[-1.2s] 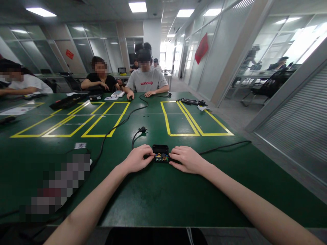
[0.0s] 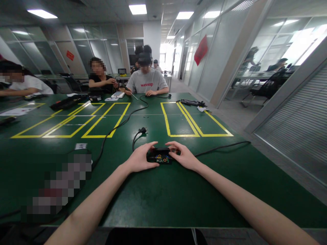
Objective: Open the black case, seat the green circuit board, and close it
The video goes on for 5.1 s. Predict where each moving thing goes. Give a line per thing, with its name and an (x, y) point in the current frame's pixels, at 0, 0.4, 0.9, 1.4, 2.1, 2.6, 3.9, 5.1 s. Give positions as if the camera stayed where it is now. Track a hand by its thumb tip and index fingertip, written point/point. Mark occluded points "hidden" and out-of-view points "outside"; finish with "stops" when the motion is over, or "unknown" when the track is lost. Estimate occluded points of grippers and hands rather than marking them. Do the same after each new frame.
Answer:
black case lid: (161, 150) (162, 150) (162, 155) (163, 157) (165, 159) (167, 160) (197, 125) (206, 130)
black case base: (162, 162) (162, 162) (163, 162) (164, 163) (165, 163) (167, 164) (198, 128) (206, 132)
left hand: (157, 166)/(158, 143) (158, 165)/(160, 148) (159, 164)/(159, 154) (159, 165)/(162, 156) (163, 166)/(160, 161) (166, 166)/(160, 163) (162, 160)/(167, 154) (161, 162)/(164, 159)
right hand: (170, 153)/(165, 146) (170, 153)/(167, 150) (172, 158)/(166, 154) (170, 165)/(162, 156) (167, 166)/(165, 161) (166, 167)/(166, 162) (201, 124)/(199, 130) (209, 132)/(211, 131)

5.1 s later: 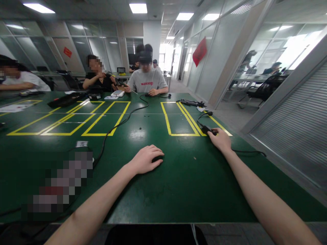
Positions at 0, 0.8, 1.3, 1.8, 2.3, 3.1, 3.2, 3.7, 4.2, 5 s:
green circuit board with black power cord: hidden (210, 132) (207, 133) (165, 168) (165, 159) (163, 154) (163, 155) (164, 150) (166, 155) (165, 156)
black case lid: (206, 129) hidden hidden hidden (162, 145) stops
black case base: (205, 132) hidden hidden (166, 162) stops
left hand: (162, 161)/(165, 157) (162, 161)/(164, 159) (162, 161)/(164, 159) (168, 178)/(162, 165) (165, 170)/(167, 152) (157, 154)/(159, 153) (157, 153)/(159, 151) (153, 152)/(155, 152) (155, 158)/(157, 157) (154, 156)/(155, 159)
right hand: (208, 132)/(210, 131) (205, 133)/(208, 131) (202, 135)/(204, 132) (168, 174)/(160, 167) (168, 164)/(162, 155) (166, 159)/(160, 151) (165, 158)/(160, 150) (176, 151)/(174, 153) (176, 155)/(174, 157) (174, 157)/(175, 161)

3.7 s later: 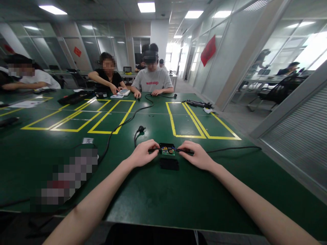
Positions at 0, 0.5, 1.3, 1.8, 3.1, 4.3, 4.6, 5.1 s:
black case lid: (167, 145) (167, 145) (167, 145) (166, 148) (168, 156) (170, 157) (171, 161) (203, 127)
black case base: (169, 164) (169, 164) (169, 161) (169, 161) (168, 162) (170, 162) (172, 166) (202, 130)
left hand: (157, 152)/(159, 152) (158, 158)/(160, 158) (157, 156)/(158, 160) (162, 149)/(160, 148) (164, 165)/(165, 156) (171, 166)/(166, 160) (171, 168)/(166, 161) (167, 162)/(171, 158)
right hand: (180, 153)/(178, 154) (180, 157)/(177, 158) (178, 159)/(179, 163) (174, 150)/(174, 147) (175, 163)/(175, 159) (172, 165)/(170, 159) (174, 168)/(175, 162) (206, 127)/(210, 133)

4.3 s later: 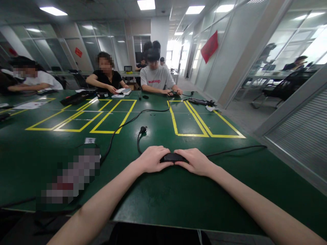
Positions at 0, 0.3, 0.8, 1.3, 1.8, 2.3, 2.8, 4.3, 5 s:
green circuit board with black power cord: hidden hidden hidden hidden hidden (221, 135) (218, 133) hidden (169, 168)
black case lid: (173, 157) (174, 161) (205, 125) (218, 129) (217, 129) hidden hidden hidden hidden
black case base: (173, 161) (174, 165) (205, 128) (217, 131) (216, 132) hidden hidden hidden (172, 175)
left hand: (173, 165)/(168, 159) (173, 166)/(168, 160) (170, 161)/(173, 157) (169, 163)/(172, 161) (169, 163)/(171, 160) (169, 164)/(171, 161) (169, 164)/(171, 161) (170, 165)/(172, 161) (173, 183)/(165, 165)
right hand: (174, 164)/(172, 158) (176, 167)/(178, 161) (209, 125)/(213, 131) (215, 132)/(220, 131) (220, 131)/(220, 131) (224, 131)/(224, 131) (216, 135)/(218, 133) unknown

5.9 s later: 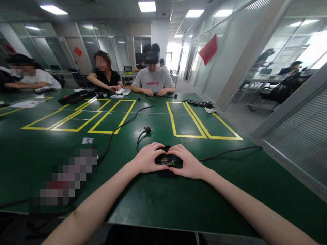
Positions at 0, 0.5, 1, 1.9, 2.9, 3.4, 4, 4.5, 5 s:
green circuit board with black power cord: (168, 163) (169, 156) (168, 153) (168, 160) (169, 155) (168, 157) (168, 157) hidden hidden
black case lid: (166, 148) (166, 148) (166, 148) (166, 148) (166, 148) (170, 148) (171, 147) (172, 153) (171, 151)
black case base: (168, 173) (168, 173) (168, 173) (168, 173) (169, 160) stops
left hand: (167, 168)/(166, 156) (162, 155)/(163, 156) (162, 150)/(160, 154) (157, 158)/(160, 159) (158, 154)/(160, 157) (157, 155)/(161, 143) (158, 157)/(163, 146) (162, 163)/(164, 155) (166, 161)/(165, 157)
right hand: (169, 167)/(165, 156) (172, 161)/(169, 155) (179, 153)/(179, 155) (177, 167)/(180, 162) (175, 150)/(177, 153) (175, 151)/(174, 147) (176, 153)/(173, 149) (176, 164)/(171, 156) (171, 163)/(167, 157)

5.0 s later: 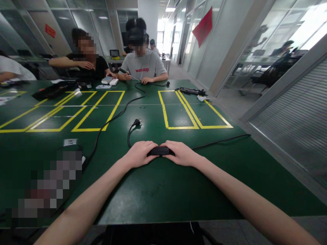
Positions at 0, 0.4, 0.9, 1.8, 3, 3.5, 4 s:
black case lid: (160, 150) (159, 149) (161, 149) (200, 113) (215, 122) hidden hidden
black case base: (160, 154) (160, 154) (160, 153) (199, 116) hidden hidden hidden
left hand: (158, 155)/(158, 150) (158, 155)/(157, 149) (158, 154)/(158, 147) (160, 159)/(162, 155) stops
right hand: (163, 156)/(159, 150) (161, 156)/(158, 149) (162, 157)/(159, 147) (202, 114)/(203, 118) (217, 120)/(215, 121) (207, 124)/(211, 122) (203, 125)/(206, 124)

